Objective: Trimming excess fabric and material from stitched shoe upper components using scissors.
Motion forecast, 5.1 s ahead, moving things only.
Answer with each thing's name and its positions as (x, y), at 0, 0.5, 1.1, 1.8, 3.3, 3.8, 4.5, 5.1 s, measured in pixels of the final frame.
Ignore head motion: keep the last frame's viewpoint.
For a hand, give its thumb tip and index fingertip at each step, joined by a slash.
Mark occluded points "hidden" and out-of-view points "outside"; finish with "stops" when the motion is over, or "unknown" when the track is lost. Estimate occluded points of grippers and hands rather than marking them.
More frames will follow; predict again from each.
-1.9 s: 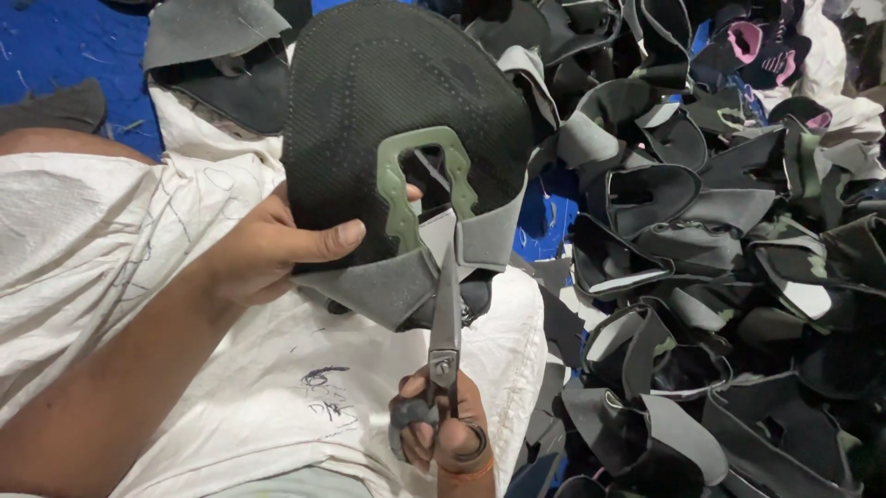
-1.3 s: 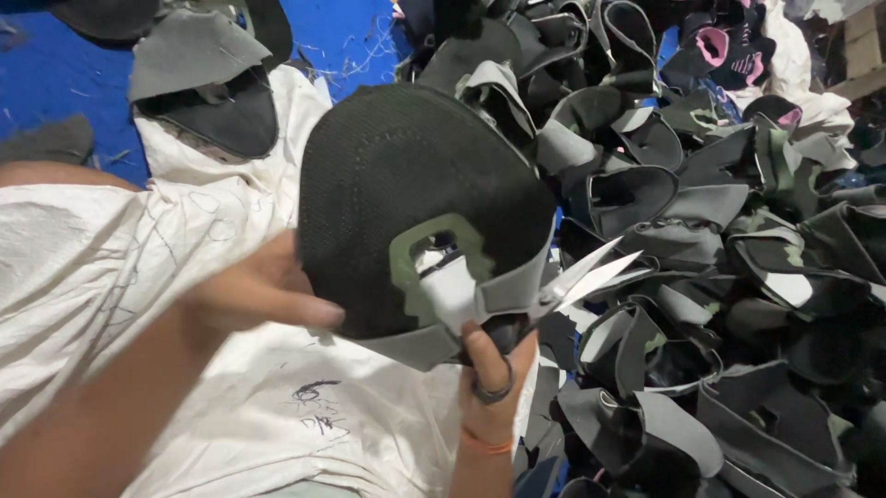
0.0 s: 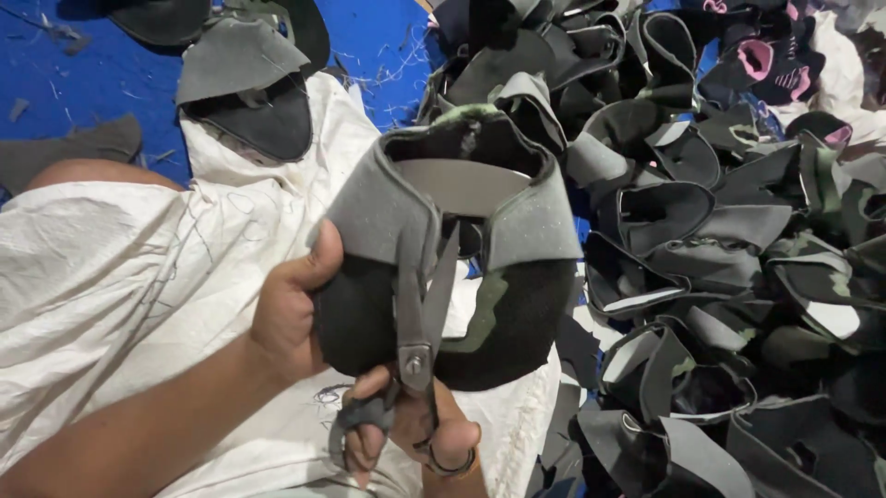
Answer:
large metal scissors: (414, 362) (420, 355) (428, 362) (420, 371) (421, 361) (507, 301) (494, 297) (469, 314)
black shoe upper with grey heel and green trim: (446, 256) (440, 251) (432, 263) (436, 273) (431, 268) (375, 213) (369, 286) (375, 234)
left hand: (323, 220)/(405, 238) (321, 226)/(395, 238) (323, 234)/(391, 256) (334, 237)/(397, 267) (330, 228)/(389, 250) (362, 196)/(375, 176) (330, 181)/(353, 129) (343, 198)/(363, 194)
right hand: (481, 433)/(355, 391) (418, 423)/(381, 401) (424, 424)/(386, 401) (441, 439)/(374, 404) (436, 434)/(373, 402) (469, 349)/(460, 316) (459, 324)/(457, 302) (414, 333)/(448, 292)

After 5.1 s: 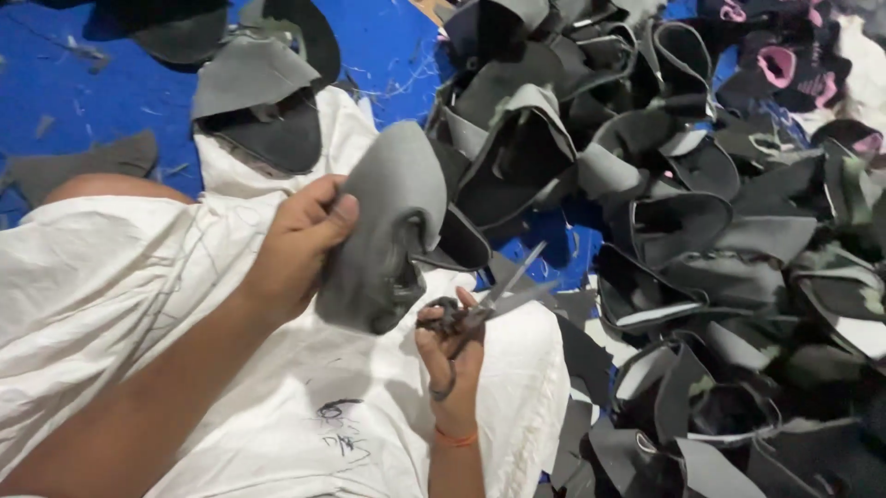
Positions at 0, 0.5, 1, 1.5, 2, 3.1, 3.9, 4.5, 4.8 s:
large metal scissors: (479, 314) (495, 392) (588, 345) (605, 356) (605, 339) (588, 300) (522, 313) (532, 316) (485, 313)
black shoe upper with grey heel and green trim: (385, 232) (444, 286) (487, 284) (480, 287) (490, 312) (473, 318) (397, 325) (423, 272) (439, 276)
left hand: (353, 197)/(374, 193) (358, 235)/(382, 256) (376, 248)/(394, 219) (379, 263)/(372, 263) (297, 203)/(308, 208) (401, 320)/(405, 318) (426, 291)/(430, 290) (442, 323)/(427, 316) (427, 329)/(422, 318)
right hand: (423, 332)/(458, 291) (495, 350)/(512, 308) (526, 327)/(552, 300) (522, 346)/(566, 315) (541, 335)/(569, 300) (541, 319)/(533, 290) (461, 333)/(493, 311) (469, 325)/(506, 309) (460, 320)/(494, 302)

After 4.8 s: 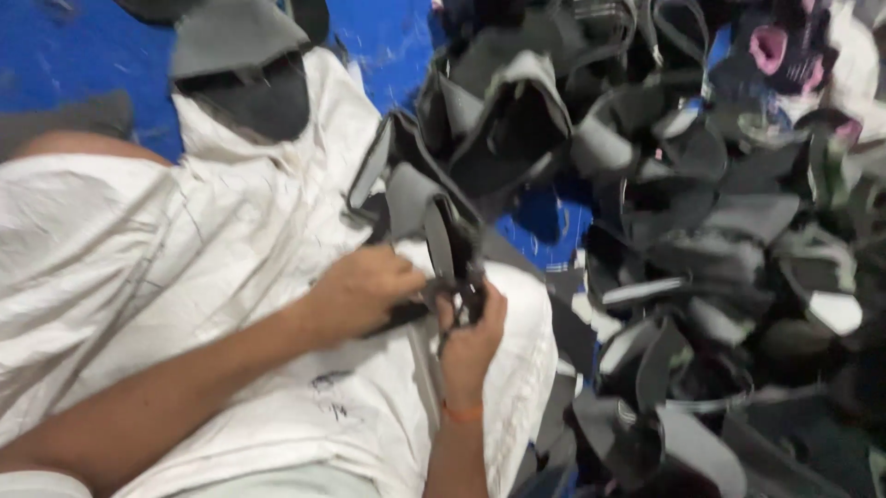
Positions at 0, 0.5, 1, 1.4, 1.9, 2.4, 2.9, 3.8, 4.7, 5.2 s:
large metal scissors: (468, 288) (432, 342) (419, 348) (446, 349) (438, 355) (432, 356) (421, 331) (433, 308) (560, 270) (528, 255)
black shoe upper with grey heel and green trim: (422, 249) (404, 276) (410, 265) (409, 265) (415, 268) (410, 267) (406, 261) (392, 261) (397, 247) (381, 269)
left hand: (410, 303)/(405, 292) (398, 252)/(386, 266) (388, 247)/(382, 263) (381, 235)/(381, 240) (457, 268)/(452, 252) (415, 222)/(410, 232) (412, 293)/(414, 266) (355, 196)/(353, 193) (416, 199)/(368, 174) (361, 247)/(418, 227)
right hand: (442, 294)/(477, 276) (427, 383)/(408, 350) (458, 394)/(391, 383) (414, 388)/(412, 374) (438, 401)/(404, 372) (442, 409)/(399, 376) (447, 379)/(381, 359) (437, 345)/(405, 317) (466, 283)/(521, 247) (452, 248)/(487, 229)

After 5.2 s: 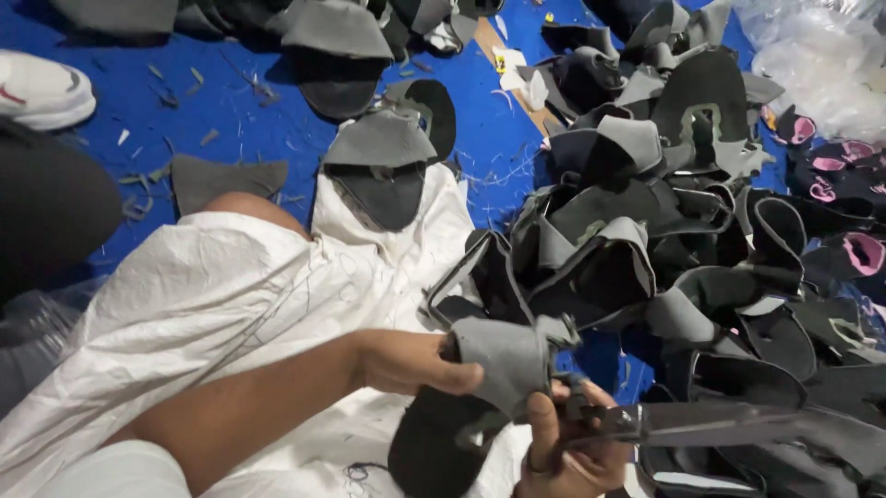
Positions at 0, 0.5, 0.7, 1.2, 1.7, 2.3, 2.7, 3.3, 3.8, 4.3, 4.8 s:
large metal scissors: (620, 423) (620, 402) (625, 410) (622, 415) (616, 421) (597, 404) (472, 405) (481, 391) (485, 402) (479, 413) (549, 375)
black shoe upper with grey heel and green trim: (478, 394) (497, 335) (496, 333) (501, 329) (501, 326) (481, 290) (493, 333) (490, 317) (490, 321) (487, 325) (496, 293)
left hand: (479, 377)/(519, 365) (502, 380)/(537, 339) (506, 383)/(540, 328) (514, 396)/(546, 348) (517, 397)/(546, 362) (485, 337)/(488, 332) (433, 251)/(490, 255) (430, 250)/(494, 235) (438, 259)/(497, 244) (438, 258)/(497, 250) (456, 369)/(492, 342)
right hand: (546, 394)/(582, 385) (541, 379)/(576, 370) (543, 386)/(577, 378) (543, 382)/(576, 382) (540, 383)/(573, 383) (525, 393)/(552, 381) (528, 486)/(420, 416) (511, 478)/(439, 421) (523, 477)/(440, 429) (512, 488)/(435, 437) (521, 422)/(507, 365)

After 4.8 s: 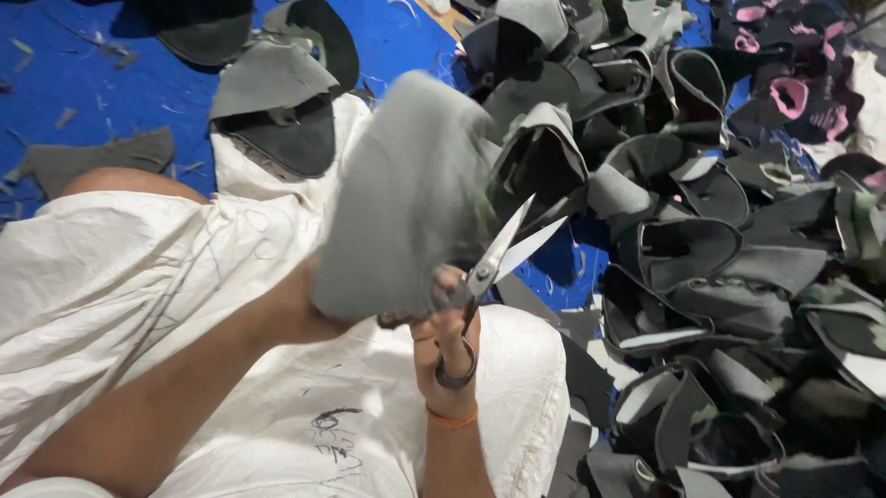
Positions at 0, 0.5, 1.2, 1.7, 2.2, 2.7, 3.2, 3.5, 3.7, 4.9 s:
large metal scissors: (482, 275) (516, 275) (505, 318) (546, 317) (561, 274) (545, 282) (540, 282) (535, 279) (540, 284) (524, 279)
black shoe upper with grey heel and green trim: (404, 205) (447, 251) (417, 239) (412, 269) (394, 318) hidden hidden hidden hidden hidden
black shoe upper with grey heel and green trim: (396, 178) (396, 178) (396, 178) (396, 178) (396, 178) (396, 178) (415, 222) (427, 205) (321, 200) (321, 200)
left hand: (380, 294)/(409, 256) (396, 365)/(431, 261) (409, 254)/(389, 232) (361, 209)/(356, 233) (373, 278)/(385, 259) outside (407, 282)/(409, 244) (396, 261)/(418, 233) (398, 159)/(417, 96) outside
right hand: (460, 327)/(441, 277) (465, 335)/(467, 271) (426, 321)/(478, 278) (461, 327)/(502, 296) (500, 295)/(522, 268) (495, 283)/(511, 261) (491, 285)/(503, 266) (480, 286)/(497, 267) (483, 285)/(502, 268) (472, 292)/(486, 269)

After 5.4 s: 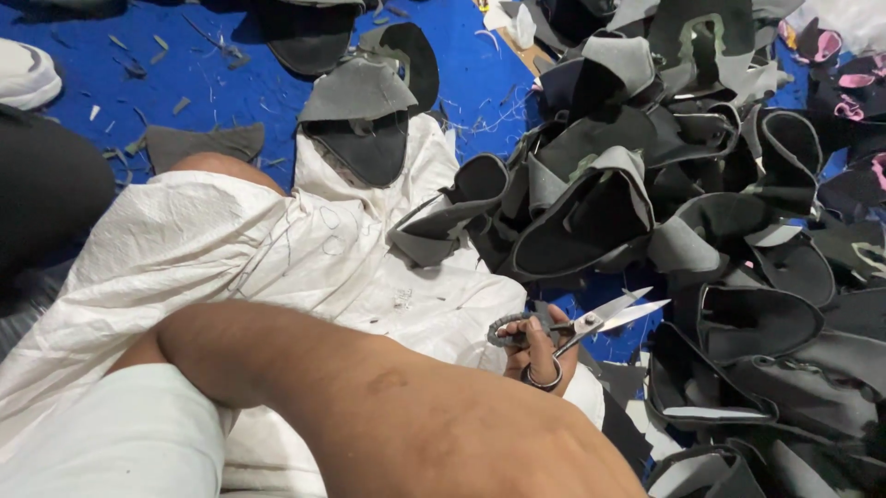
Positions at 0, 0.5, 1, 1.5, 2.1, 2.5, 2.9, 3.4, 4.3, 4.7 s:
large metal scissors: (588, 322) (587, 318) (583, 318) (557, 307) (447, 293) (450, 295) (451, 291) (465, 297) (634, 369) (598, 359)
black shoe upper with grey heel and green trim: (447, 212) (447, 212) (497, 194) (448, 215) (397, 205) (395, 204) (391, 201) (381, 205) (487, 264) (453, 358)
black shoe upper with grey heel: (584, 214) (584, 214) (584, 214) (586, 219) (540, 231) stops
left hand: outside/(549, 495) (497, 415)/(520, 397) (466, 232)/(468, 219) (428, 225)/(434, 213) (383, 221)/(385, 200) (378, 220)/(382, 202) (374, 210)/(379, 191) (364, 199)/(371, 179) (398, 189)/(418, 163) (465, 357)/(484, 339)
right hand: (535, 325)/(551, 308) (535, 321)/(552, 305) (531, 321)/(548, 303) (515, 306)/(536, 288) (440, 322)/(426, 309) (436, 332)/(433, 307) (433, 330)/(432, 304) (428, 331)/(437, 305) (547, 350)/(593, 331) (538, 344)/(568, 327)

